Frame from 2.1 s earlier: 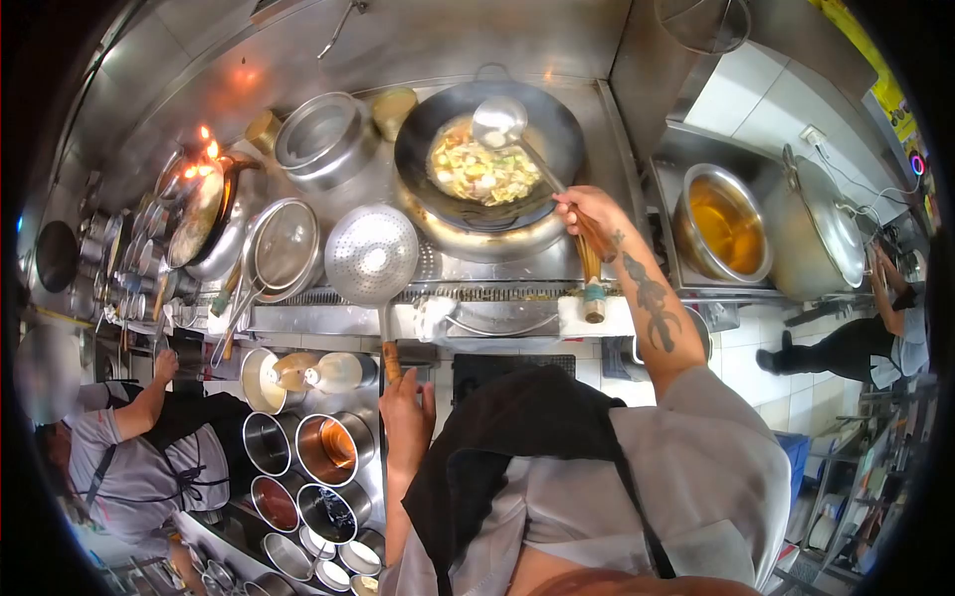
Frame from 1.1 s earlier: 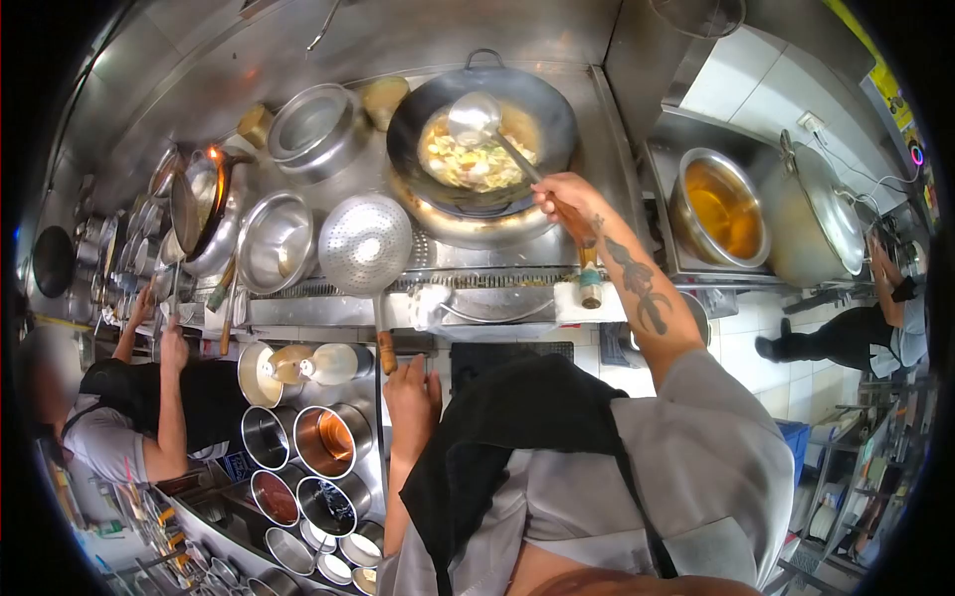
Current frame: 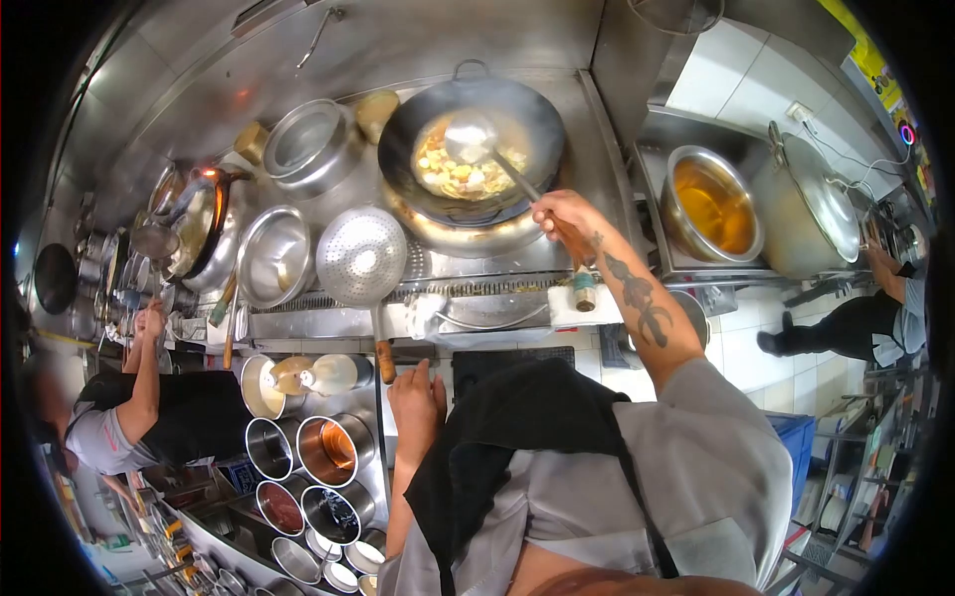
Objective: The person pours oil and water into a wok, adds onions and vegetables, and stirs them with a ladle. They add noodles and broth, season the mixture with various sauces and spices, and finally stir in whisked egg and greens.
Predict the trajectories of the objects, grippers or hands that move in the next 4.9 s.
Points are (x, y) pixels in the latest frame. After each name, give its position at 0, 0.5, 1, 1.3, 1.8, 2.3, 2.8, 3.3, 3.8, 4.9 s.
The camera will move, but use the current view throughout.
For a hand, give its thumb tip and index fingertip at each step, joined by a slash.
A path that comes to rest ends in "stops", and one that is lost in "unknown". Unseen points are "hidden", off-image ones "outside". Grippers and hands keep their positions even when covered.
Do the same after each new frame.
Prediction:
steel ladle with wooden handle: (515, 176) (518, 183) (521, 203) (535, 207) (654, 204) (617, 184) (508, 173) (498, 176) (538, 175) (322, 324)
left hand: (438, 381)/(429, 363) (444, 374)/(435, 357) (445, 368)/(438, 352) (449, 364)/(441, 348) (466, 355)/(460, 341) (465, 354)/(457, 339) (434, 382)/(423, 367) (412, 396)/(401, 381) (401, 405)/(389, 391) (285, 384)/(266, 379)
right hand: (534, 204)/(540, 209) (539, 212)/(543, 216) (546, 243)/(544, 241) (573, 240)/(562, 242) (664, 265)/(658, 259) (633, 251)/(630, 243) (526, 218)/(529, 219) (521, 220)/(522, 219) (552, 210)/(554, 210) (371, 352)/(363, 344)

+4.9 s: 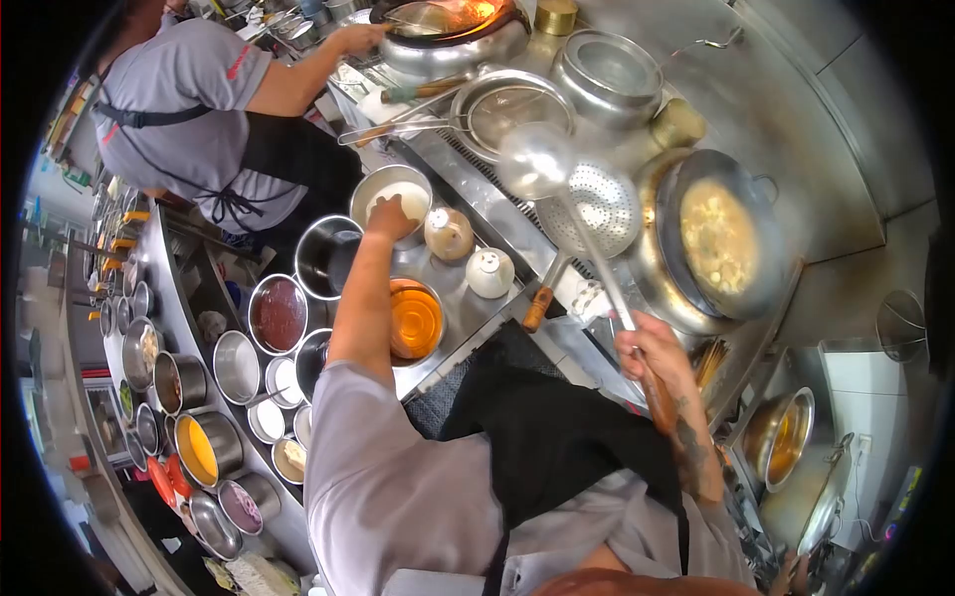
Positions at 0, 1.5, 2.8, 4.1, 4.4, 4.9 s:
steel ladle with wooden handle: (597, 261) (514, 235) (528, 242) stops
left hand: (415, 222)/(398, 198) (417, 221)/(402, 202) (410, 206)/(407, 195) (416, 220)/(405, 215) (427, 202)/(421, 196) (421, 209)/(412, 203)
right hand: (625, 336)/(613, 317) (541, 290)/(528, 279) (546, 286)/(533, 281) (546, 292)/(538, 286) stops

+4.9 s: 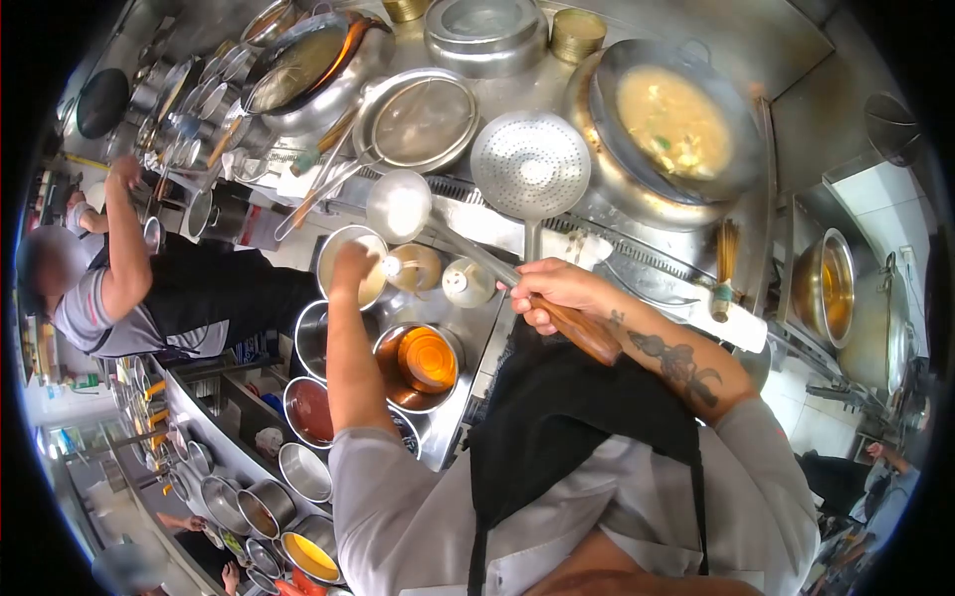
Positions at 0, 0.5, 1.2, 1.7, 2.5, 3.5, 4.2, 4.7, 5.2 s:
steel ladle with wooden handle: (476, 253) (471, 252) (474, 251) (505, 247) (721, 214) (746, 195) (728, 186) (735, 192) (748, 198)
left hand: (378, 257)/(368, 255) (379, 275)/(373, 274) (376, 273)/(369, 274) (404, 207)/(402, 201) (593, 103)/(588, 90) (564, 176)/(546, 156) (563, 175)/(543, 155) (564, 181)/(550, 161) (559, 182)/(539, 161)
right hand: (515, 293)/(505, 291) (514, 293)/(507, 291) (517, 290)/(509, 288) (549, 291)/(536, 288) (748, 264)/(726, 257) (750, 232)/(747, 238) (725, 224)/(721, 227) (745, 236)/(741, 237) (754, 233)/(751, 237)

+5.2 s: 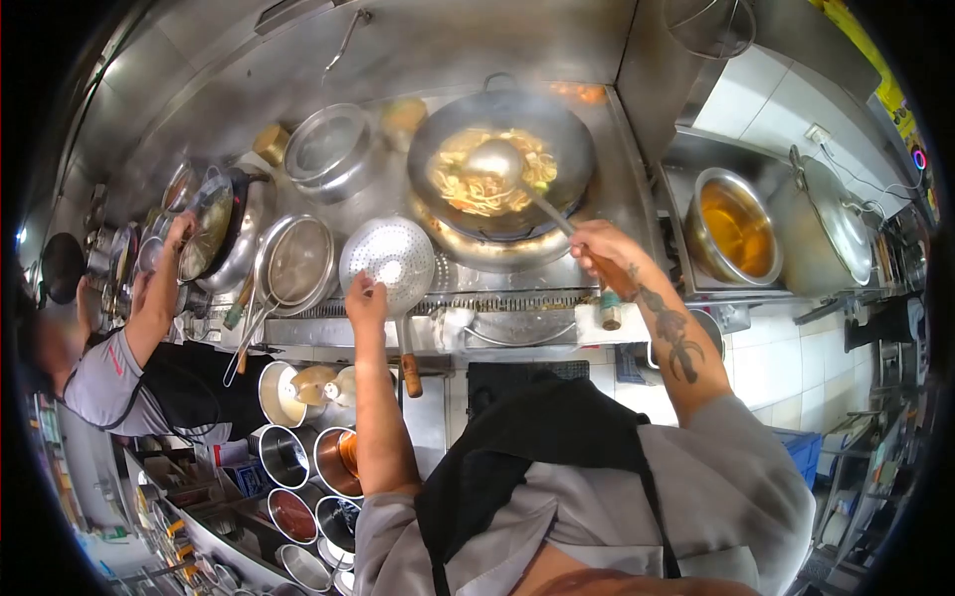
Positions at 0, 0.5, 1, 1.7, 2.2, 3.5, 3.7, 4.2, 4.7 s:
steel ladle with wooden handle: (549, 210) (551, 199) (560, 196) (565, 210) (561, 197) (458, 235) (349, 330) (323, 369) (328, 365)
left hand: (380, 284)/(365, 272) (393, 283)/(377, 270) (397, 278)/(380, 262) (378, 278)/(365, 264) (271, 313)/(262, 301) (307, 391)/(293, 387) (308, 391)/(294, 388) (310, 390)/(302, 389) (293, 351)/(295, 346)
right hand: (571, 239)/(571, 244) (561, 248)/(566, 242) (560, 224)/(563, 216) (581, 240)/(582, 242) (572, 236)/(573, 230) (493, 297)/(487, 273) (400, 364)/(389, 357) (363, 391)/(356, 389) (368, 386)/(366, 384)

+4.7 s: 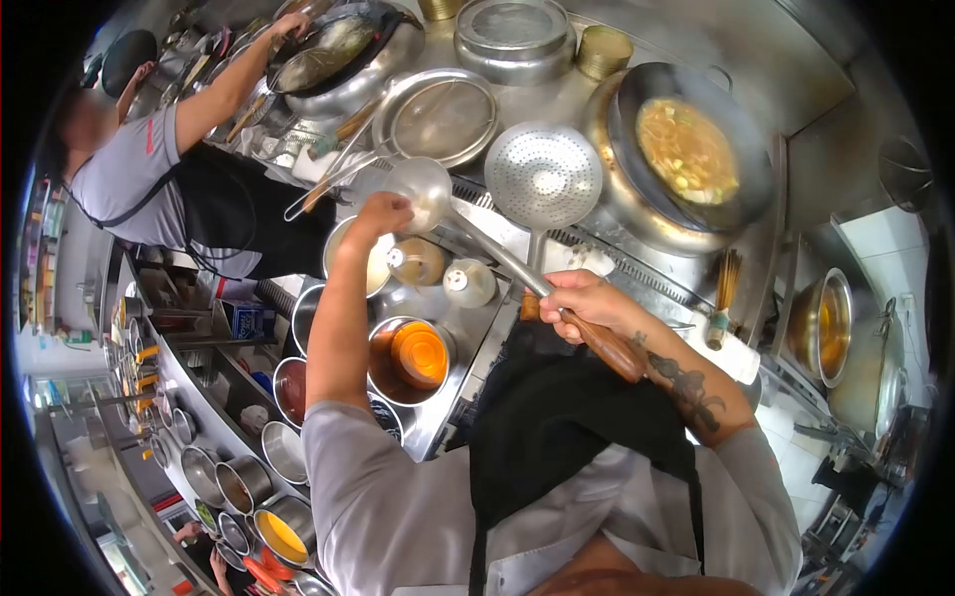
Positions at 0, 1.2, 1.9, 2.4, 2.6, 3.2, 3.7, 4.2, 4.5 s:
steel ladle with wooden handle: (500, 255) (761, 224) (750, 214) (749, 222) (726, 204) (738, 204) (750, 219) (763, 234) (744, 215)
left hand: (410, 212)/(410, 208) (632, 202)/(620, 186) (589, 192)/(578, 165) (590, 190)/(580, 161) (603, 194)/(594, 164) (579, 187)/(575, 164) (571, 188)/(568, 162) (579, 195)/(575, 169) (601, 197)/(599, 172)
right hand: (544, 303)/(539, 299) (746, 252)/(745, 254) (764, 258)/(758, 260) (747, 267)/(744, 269) (723, 252)/(722, 247) (744, 236)/(737, 237) (759, 258)/(755, 261) (764, 275)/(761, 279) (743, 258)/(737, 259)

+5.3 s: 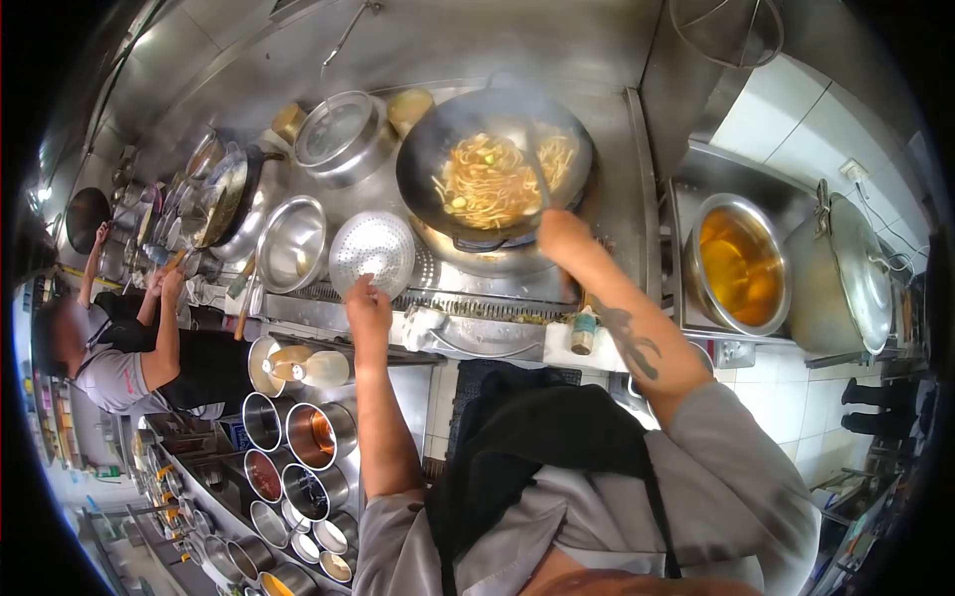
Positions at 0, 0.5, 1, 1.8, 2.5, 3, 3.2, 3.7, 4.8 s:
steel ladle with wooden handle: (542, 185) (532, 190) (522, 201) (530, 156) (335, 146) (331, 159) (355, 182) (383, 218) (442, 260)
left hand: (378, 293)/(370, 276) (367, 290)/(357, 274) (369, 279)/(362, 262) (373, 281)/(369, 268) (348, 296)/(338, 281) (355, 243)/(357, 241) (357, 230)/(363, 231) (384, 235)/(384, 234) (374, 280)/(374, 280)
right hand: (542, 230)/(547, 226) (549, 242)/(555, 238) (540, 259)/(543, 249) (562, 216)/(566, 182) (339, 162)/(344, 164) (349, 158)/(344, 164) (377, 185)/(369, 193) (418, 254)/(411, 246) (516, 319)/(508, 287)

